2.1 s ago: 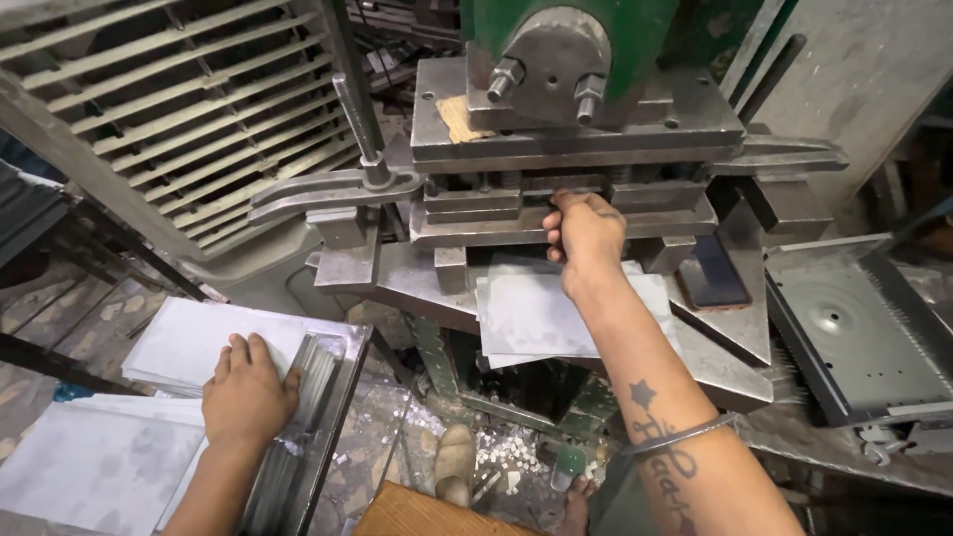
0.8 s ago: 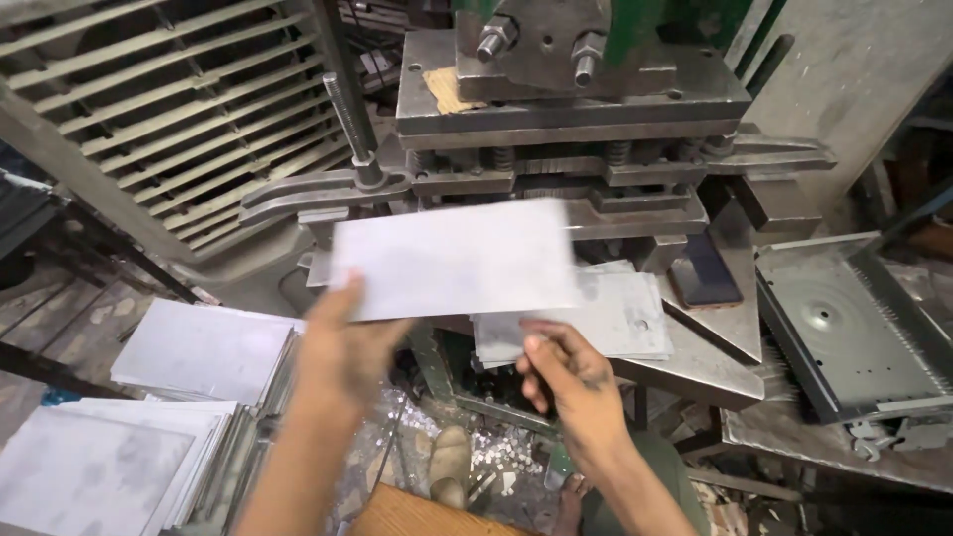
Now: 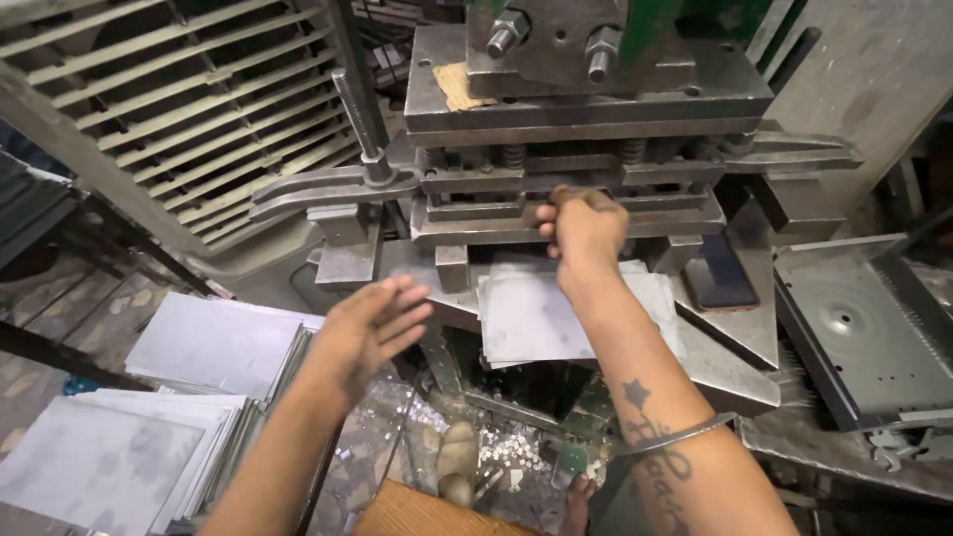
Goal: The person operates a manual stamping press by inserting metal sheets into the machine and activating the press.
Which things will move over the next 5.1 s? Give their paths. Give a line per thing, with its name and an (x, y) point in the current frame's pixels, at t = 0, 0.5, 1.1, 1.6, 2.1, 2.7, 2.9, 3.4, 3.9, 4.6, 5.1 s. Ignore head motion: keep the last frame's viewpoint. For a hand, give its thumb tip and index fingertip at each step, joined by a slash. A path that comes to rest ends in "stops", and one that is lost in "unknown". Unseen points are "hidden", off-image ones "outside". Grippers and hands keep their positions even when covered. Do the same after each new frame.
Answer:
grey rectangular metal sheet: (557, 194) (560, 186) (566, 188) (565, 185) (563, 184) (577, 287) (565, 326) stops
grey rectangular metal sheet: (213, 344) (213, 344) (213, 344) (213, 344) (213, 344) (217, 339) (173, 303) (490, 272) (550, 196) (549, 192) (552, 205)
left hand: (389, 281)/(413, 279) (283, 312)/(266, 302) (299, 385)/(248, 333) (297, 384)/(247, 334) (297, 384)/(248, 335) (283, 370)/(250, 337) (161, 333)/(154, 321) (373, 273)/(392, 267) (443, 255)/(469, 258) (279, 321)/(279, 318) (289, 365)/(284, 357)
right hand: (556, 191)/(550, 193) (571, 185)/(558, 204) (573, 182)/(559, 201) (566, 183)/(553, 199) (567, 185)/(554, 202) (582, 329)/(577, 340) (584, 356)/(574, 366) (529, 354)/(519, 333) (542, 206)/(540, 211) (538, 205)/(539, 213) (543, 221)/(543, 225)

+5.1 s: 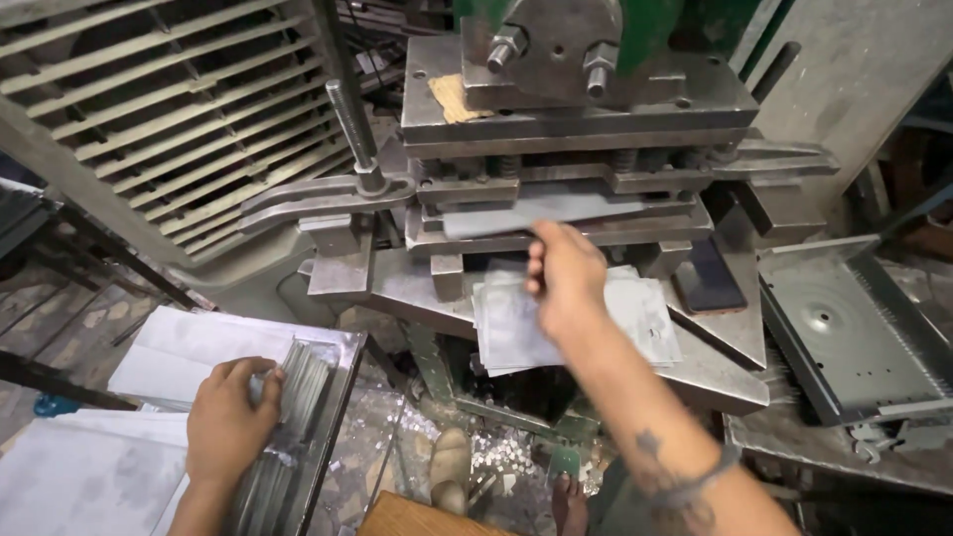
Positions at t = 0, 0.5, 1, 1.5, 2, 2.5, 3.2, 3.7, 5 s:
grey rectangular metal sheet: (542, 211) (546, 227) (563, 196) (553, 193) (553, 196) (549, 195) (564, 329) stops
grey rectangular metal sheet: (186, 375) (186, 375) (186, 375) (186, 375) (186, 375) (186, 375) (239, 323) (364, 377) (523, 512)
left hand: (278, 375)/(271, 367) (277, 375)/(271, 366) (280, 375)/(272, 367) (278, 377)/(272, 367) (277, 377)/(270, 367) (275, 379)/(267, 370) (244, 354)/(243, 333) (286, 335)/(303, 342) (264, 416)/(244, 365)
right hand: (533, 227)/(532, 230) (539, 259)/(542, 268) (536, 201)/(537, 206) (553, 199)/(554, 205) (553, 202)/(551, 204) (554, 203)/(559, 209) (579, 363)/(572, 385) (575, 381)/(561, 403) (568, 395)/(555, 417)

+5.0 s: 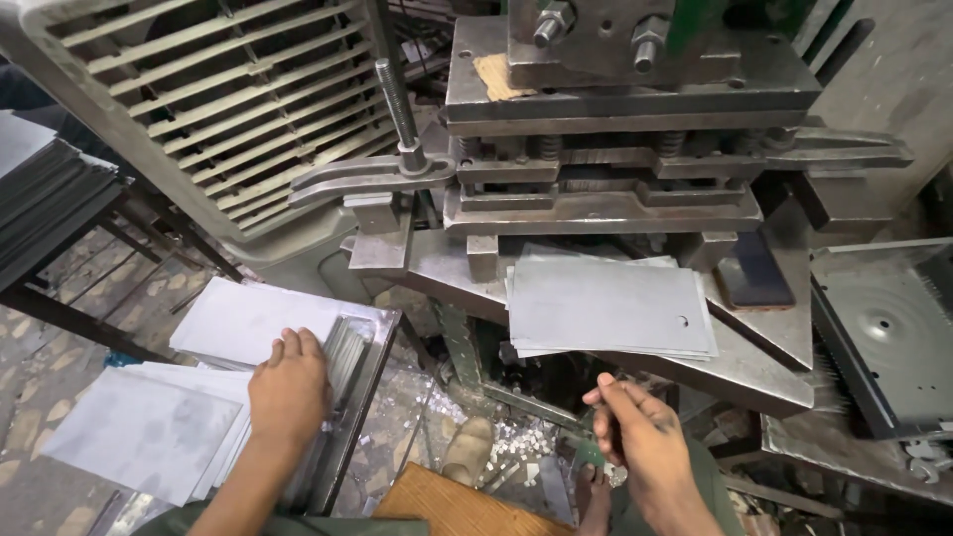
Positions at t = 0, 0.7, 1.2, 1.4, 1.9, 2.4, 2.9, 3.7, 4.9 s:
grey rectangular metal sheet: (253, 323) (256, 314) (277, 307) (291, 308) (79, 157) (438, 246) (605, 229) (600, 176) (603, 180)
left hand: (312, 379)/(295, 330) (309, 342)/(298, 325) (261, 329)/(258, 314) (313, 358)/(303, 337) (80, 288)/(95, 289) (362, 302)/(376, 292) (507, 223)/(525, 223) (401, 309)/(418, 305) (318, 377)/(290, 339)
right hand: (607, 380)/(592, 401) (601, 390)/(587, 410) (609, 397)/(593, 417) (605, 397)/(589, 417) (619, 402)/(603, 420) (555, 336)/(535, 319) (593, 275)/(582, 282) (603, 188)/(598, 191) (608, 186)/(603, 192)

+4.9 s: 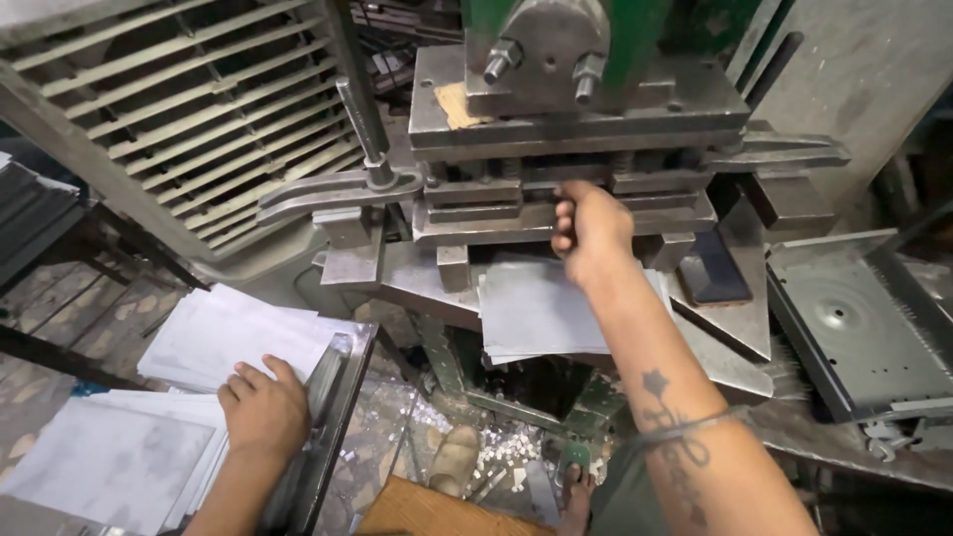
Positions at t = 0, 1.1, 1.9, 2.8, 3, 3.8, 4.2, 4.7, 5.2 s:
grey rectangular metal sheet: (557, 188) (567, 312) (567, 312) (567, 312) (567, 312) hidden hidden hidden hidden
grey rectangular metal sheet: (250, 337) (450, 268) (555, 188) (560, 191) (561, 191) (570, 313) stops
grey rectangular metal sheet: hidden (236, 341) (236, 341) (236, 341) (236, 341) (236, 341) (289, 326) (410, 298) (575, 226)
left hand: (293, 395)/(262, 358) (359, 299)/(382, 296) (391, 309)/(411, 311) (304, 379)/(273, 333) (301, 380)/(280, 340) (312, 378)/(284, 347) (319, 370)/(321, 333) (297, 282)/(316, 275) (466, 219)/(485, 225)
right hand: (568, 192)/(563, 197) (539, 347)/(526, 345) (545, 195)/(542, 199) (560, 191)/(551, 201) (563, 191)/(557, 199) (570, 349)/(562, 375) (556, 366)/(545, 390) (511, 376)/(497, 374) (564, 246)/(557, 260)

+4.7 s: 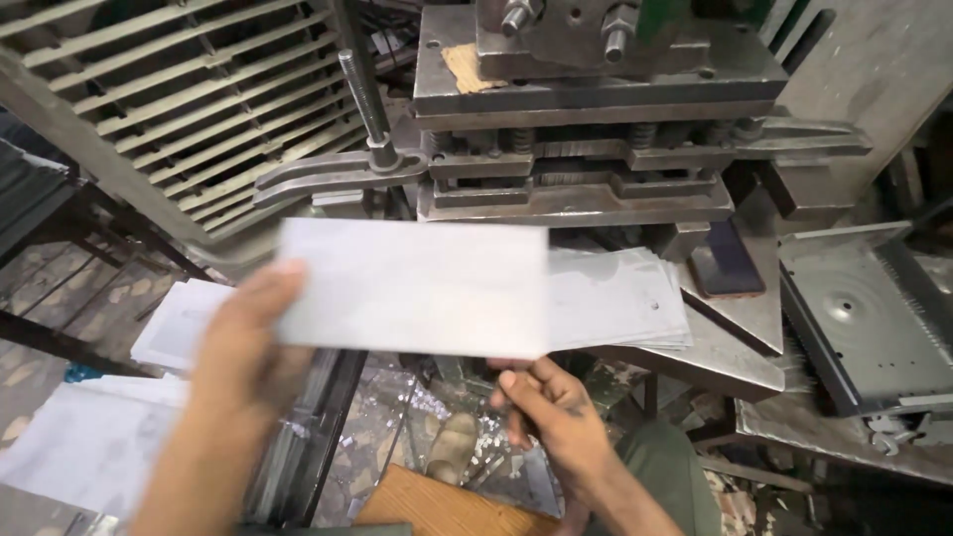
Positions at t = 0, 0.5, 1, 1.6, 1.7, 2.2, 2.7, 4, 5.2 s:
grey rectangular metal sheet: (412, 287) (584, 217) (553, 181) (567, 174) (572, 174) (575, 180) (578, 172) (582, 303) (582, 303)
grey rectangular metal sheet: (191, 325) (191, 325) (191, 325) (191, 325) (191, 325) (191, 325) (191, 325) (573, 216) (571, 170)
left hand: (297, 268)/(316, 261) (470, 208)/(490, 215) (450, 214)/(482, 226) (400, 282)/(420, 286) (384, 279)/(403, 281) (319, 359)/(255, 332) (299, 385)/(271, 332) (474, 232)/(485, 231) (319, 339)/(253, 327)
right hand: (513, 368)/(499, 366) (570, 237)/(564, 252) (549, 197)/(542, 204) (577, 182)/(573, 186) (581, 181)/(577, 187) (580, 177)/(565, 191) (574, 182)/(572, 186) (561, 270)/(547, 268) (572, 181)/(568, 186)

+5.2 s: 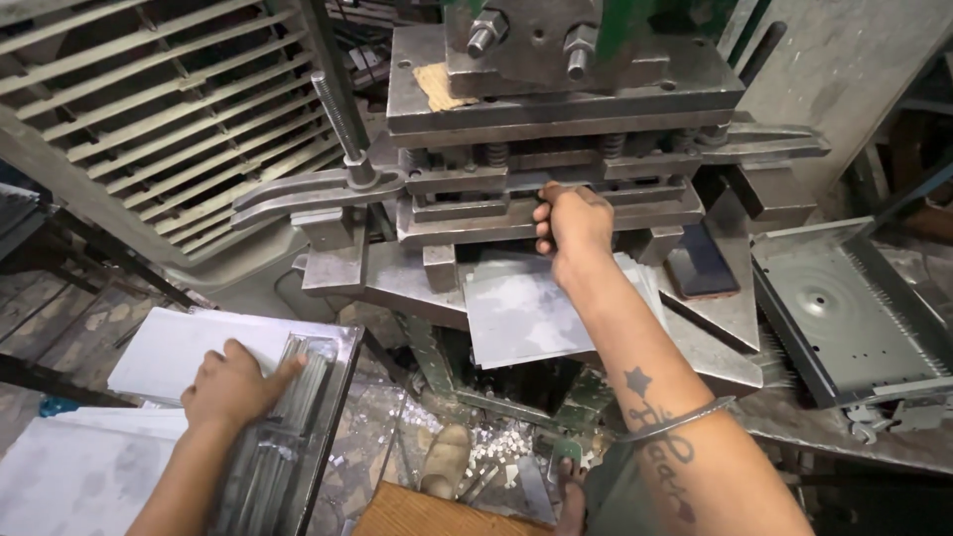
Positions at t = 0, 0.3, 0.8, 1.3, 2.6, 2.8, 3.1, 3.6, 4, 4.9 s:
grey rectangular metal sheet: (542, 182) (545, 188) (568, 209) (563, 314) stops
grey rectangular metal sheet: (197, 353) (197, 353) (197, 353) (210, 354) (539, 196) (535, 194) (541, 182) (546, 187) (544, 189) (541, 182)
left hand: (302, 360)/(234, 350) (283, 388)/(241, 348) (287, 393)/(264, 357) (295, 380)/(277, 347) (409, 221)/(437, 218) (400, 266)/(427, 267) (399, 306)/(420, 304) (399, 326)/(419, 325) (356, 322)/(364, 322) (288, 388)/(241, 358)
right hand: (547, 190)/(543, 195) (550, 188)/(545, 199) (565, 236)/(560, 246) (571, 357)/(562, 382) (510, 216)/(498, 220) (539, 209)/(529, 210) (529, 193)/(523, 194) (549, 189)/(539, 203) stops

